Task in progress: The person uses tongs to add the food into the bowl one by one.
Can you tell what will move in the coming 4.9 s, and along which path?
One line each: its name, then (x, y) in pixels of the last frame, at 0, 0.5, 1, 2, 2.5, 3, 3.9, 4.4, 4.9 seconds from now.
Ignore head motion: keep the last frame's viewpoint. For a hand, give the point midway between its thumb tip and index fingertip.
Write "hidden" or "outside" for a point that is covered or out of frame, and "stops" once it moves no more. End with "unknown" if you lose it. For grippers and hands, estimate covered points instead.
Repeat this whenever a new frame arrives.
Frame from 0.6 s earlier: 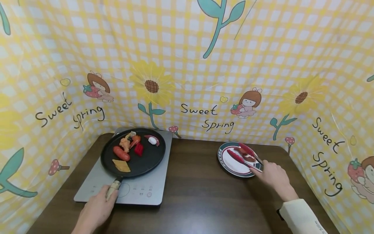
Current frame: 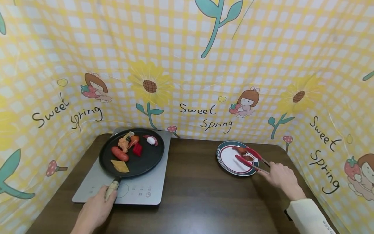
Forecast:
red-tipped metal tongs: (256, 163) (259, 164) (259, 165) (253, 168) (249, 168) (246, 166) (228, 163) (220, 161) (209, 159)
dark brown chicken wing: (247, 158) (248, 158) (247, 159) (240, 159) (237, 156) hidden hidden hidden hidden
right hand: (257, 169) (259, 173) (259, 173) (253, 176) (248, 177) (244, 175) (227, 173) (219, 170) (208, 168)

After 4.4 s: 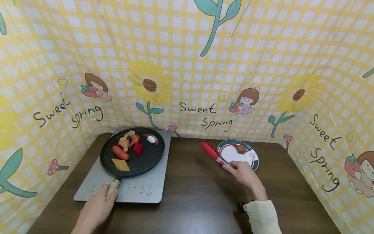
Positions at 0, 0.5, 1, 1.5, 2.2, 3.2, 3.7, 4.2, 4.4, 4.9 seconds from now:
red-tipped metal tongs: (220, 159) (209, 158) (199, 157) (189, 156) (176, 157) (165, 157) (162, 155) (159, 154) stops
dark brown chicken wing: hidden hidden hidden hidden (164, 150) (152, 152) (151, 149) (149, 147) stops
right hand: (219, 169) (208, 167) (198, 165) (190, 164) (179, 166) (168, 166) (166, 164) (163, 164) stops

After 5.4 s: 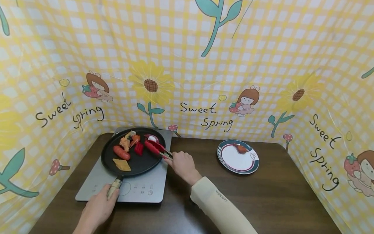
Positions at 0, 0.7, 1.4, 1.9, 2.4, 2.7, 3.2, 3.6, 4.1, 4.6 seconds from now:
red-tipped metal tongs: (160, 151) (160, 149) (159, 146) (174, 143) (196, 143) (212, 144) (225, 146) (237, 147) (244, 149) (247, 152)
right hand: (164, 160) (163, 158) (164, 156) (177, 153) (198, 153) (212, 153) (222, 151) (234, 154) (241, 159) (244, 161)

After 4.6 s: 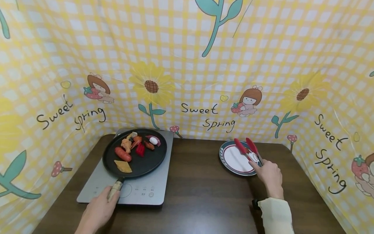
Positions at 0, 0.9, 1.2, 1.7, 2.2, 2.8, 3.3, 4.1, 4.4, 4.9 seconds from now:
red-tipped metal tongs: (250, 153) (250, 158) (250, 159) (249, 160) (249, 161) (249, 162) (248, 160) (246, 159) (245, 158) (243, 157)
brown chicken drumstick: (245, 150) (245, 150) (245, 150) (240, 150) (239, 150) (238, 151) (237, 149) (235, 147) (233, 146) (230, 145)
right hand: (247, 162) (249, 169) (247, 169) (246, 170) (247, 171) (246, 171) (245, 170) (244, 168) (242, 167) (239, 166)

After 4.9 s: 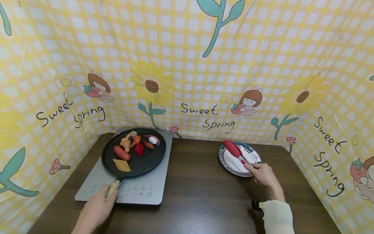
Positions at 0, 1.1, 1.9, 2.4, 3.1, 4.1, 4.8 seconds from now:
red-tipped metal tongs: (242, 159) (240, 157) (224, 151) (212, 150) (194, 151) (172, 162) (166, 165)
brown chicken drumstick: (230, 146) (227, 144) (210, 139) (197, 137) (178, 140) (154, 155) (152, 158)
right hand: (238, 167) (237, 168) (222, 162) (210, 160) (194, 160) (173, 170) (169, 174)

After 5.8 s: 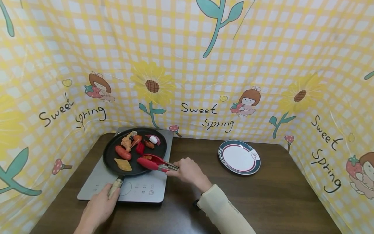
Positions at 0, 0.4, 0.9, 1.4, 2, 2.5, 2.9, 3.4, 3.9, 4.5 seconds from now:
red-tipped metal tongs: (160, 165) (158, 165) (156, 164) (155, 162) (155, 161) (153, 160) (152, 160) (154, 162) (157, 161) (171, 156)
right hand: (164, 173) (162, 173) (160, 173) (160, 170) (159, 168) (157, 169) (157, 168) (158, 170) (162, 169) (175, 167)

